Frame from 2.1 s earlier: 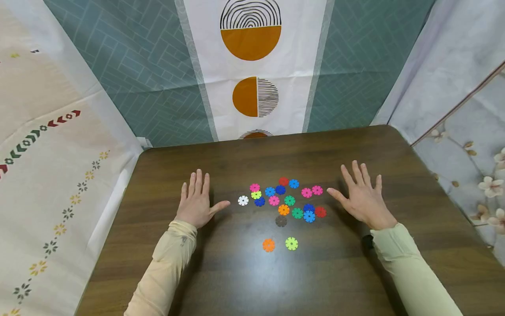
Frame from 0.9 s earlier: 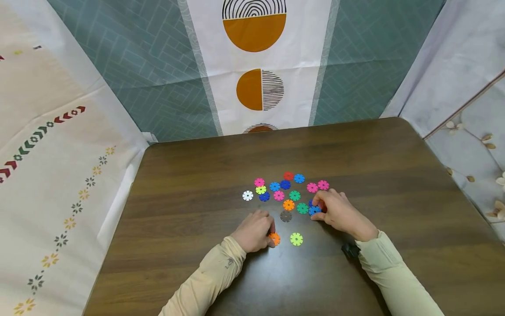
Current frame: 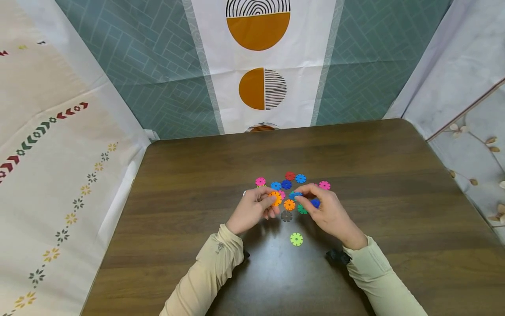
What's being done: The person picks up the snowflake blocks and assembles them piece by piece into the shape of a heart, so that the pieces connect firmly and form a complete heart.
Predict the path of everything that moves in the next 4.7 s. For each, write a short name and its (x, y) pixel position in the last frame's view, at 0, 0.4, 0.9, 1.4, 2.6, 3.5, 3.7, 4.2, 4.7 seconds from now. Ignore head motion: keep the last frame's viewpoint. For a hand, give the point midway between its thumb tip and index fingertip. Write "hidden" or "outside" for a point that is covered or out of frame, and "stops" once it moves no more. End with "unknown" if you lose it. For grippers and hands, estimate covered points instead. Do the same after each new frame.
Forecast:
orange snowflake block: (275, 198) (278, 197) (282, 199) (282, 199) (275, 185) (275, 188) stops
light blue snowflake block: (297, 194) (292, 193) (292, 194) (291, 195) (278, 175) stops
lime snowflake block: (297, 239) (297, 239) (297, 239) (297, 239) (295, 237) (294, 191) (293, 189) (291, 187) (289, 186)
left hand: (276, 198) (279, 195) (283, 196) (284, 196) (273, 183) (271, 186) stops
right hand: (293, 199) (290, 197) (288, 199) (288, 198) (291, 234) (290, 196) (290, 192) (287, 189) (286, 188)

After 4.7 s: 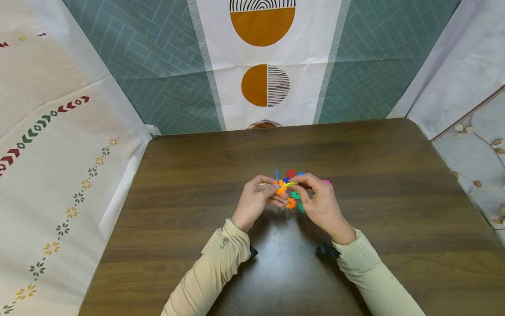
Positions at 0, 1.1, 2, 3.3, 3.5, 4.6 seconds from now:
orange snowflake block: (280, 187) (284, 183) (274, 184) (268, 189) (268, 191) (271, 193)
light blue snowflake block: (277, 176) (278, 172) (265, 182) (265, 184) hidden hidden
lime snowflake block: (290, 184) (293, 177) (281, 178) (278, 183) (278, 184) (280, 187)
green snowflake block: (302, 207) (302, 207) (302, 207) (303, 202) (298, 186) (287, 182)
right hand: (288, 187) (291, 177) (296, 195) (300, 203) (296, 189) (284, 181)

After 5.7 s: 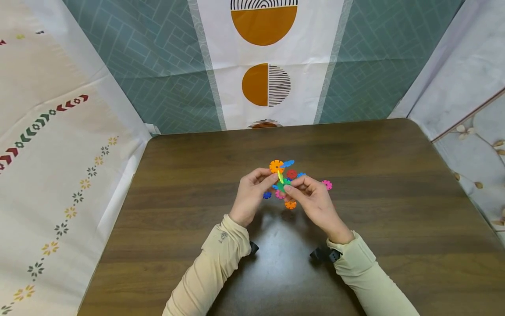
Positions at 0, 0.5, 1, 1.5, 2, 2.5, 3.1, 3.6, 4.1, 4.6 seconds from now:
orange snowflake block: (276, 167) (278, 185) (279, 198) (272, 193) (268, 192) (266, 193) (266, 195) (269, 197) stops
light blue snowflake block: (288, 164) (275, 175) hidden hidden hidden hidden hidden hidden hidden hidden
lime snowflake block: (280, 176) (289, 183) (287, 190) (276, 184) (272, 182) (269, 183) (270, 184) (272, 186) (274, 187) (276, 188)
green snowflake block: (284, 185) (297, 180) (291, 186) (280, 176) (275, 173) (273, 175) (274, 176) (276, 178) stops
dark blue snowflake block: hidden hidden hidden (317, 204) (317, 204) (316, 203) (303, 191) (291, 183) stops
left hand: (275, 175) (273, 180) (286, 182) (273, 177) (271, 175) (269, 176) (269, 177) (271, 178) (273, 177) (275, 178)
right hand: (285, 190) (294, 178) (290, 177) (318, 197) (319, 205) (316, 205) (301, 195) (291, 187) (287, 189) (286, 190)

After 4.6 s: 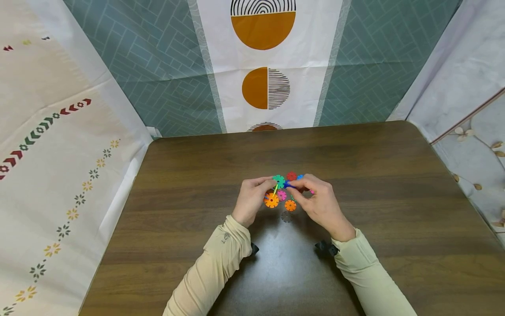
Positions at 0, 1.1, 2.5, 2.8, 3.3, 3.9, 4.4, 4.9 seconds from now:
red snowflake block: hidden hidden hidden hidden (327, 209) (327, 208) (313, 189) (302, 186)
right hand: (285, 191) (285, 191) (299, 198) (313, 206) (322, 212) (320, 213) (309, 190) (300, 184)

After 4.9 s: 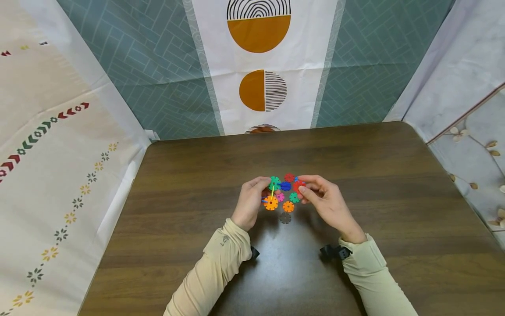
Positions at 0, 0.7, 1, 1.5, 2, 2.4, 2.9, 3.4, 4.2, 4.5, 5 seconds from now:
dark blue snowflake block: (285, 185) (286, 186) (286, 186) (283, 184) (280, 182) (280, 182) (279, 181) (277, 179) stops
red snowflake block: (299, 187) (295, 188) (294, 188) (292, 185) (289, 183) (289, 183) (288, 182) (286, 179) (285, 178) stops
orange snowflake block: (289, 207) (289, 207) (289, 207) (289, 207) (289, 207) (289, 207) (290, 207) (293, 194) (295, 184) stops
right hand: (297, 185) (294, 188) (293, 189) (293, 185) (290, 200) (284, 207) (288, 209) (292, 199) (294, 188) stops

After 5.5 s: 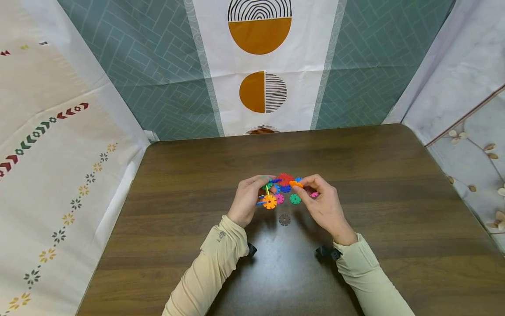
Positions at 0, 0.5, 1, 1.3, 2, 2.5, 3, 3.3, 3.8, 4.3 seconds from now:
red snowflake block: (284, 180) (285, 179) (283, 180) (283, 180) (285, 177) (288, 175) (281, 180) (279, 179) (277, 181) (273, 179)
orange snowflake block: (296, 184) (295, 182) (293, 183) (292, 182) (294, 181) (296, 179) (289, 184) (287, 182) (287, 182) (283, 180)
green snowflake block: (295, 199) (295, 199) (295, 199) (295, 199) (295, 199) (295, 199) (295, 199) (295, 199) (296, 200) (297, 185)
right hand: (294, 188) (294, 187) (291, 188) (289, 188) (292, 187) (293, 184) (288, 191) (290, 198) (293, 200) (293, 187)

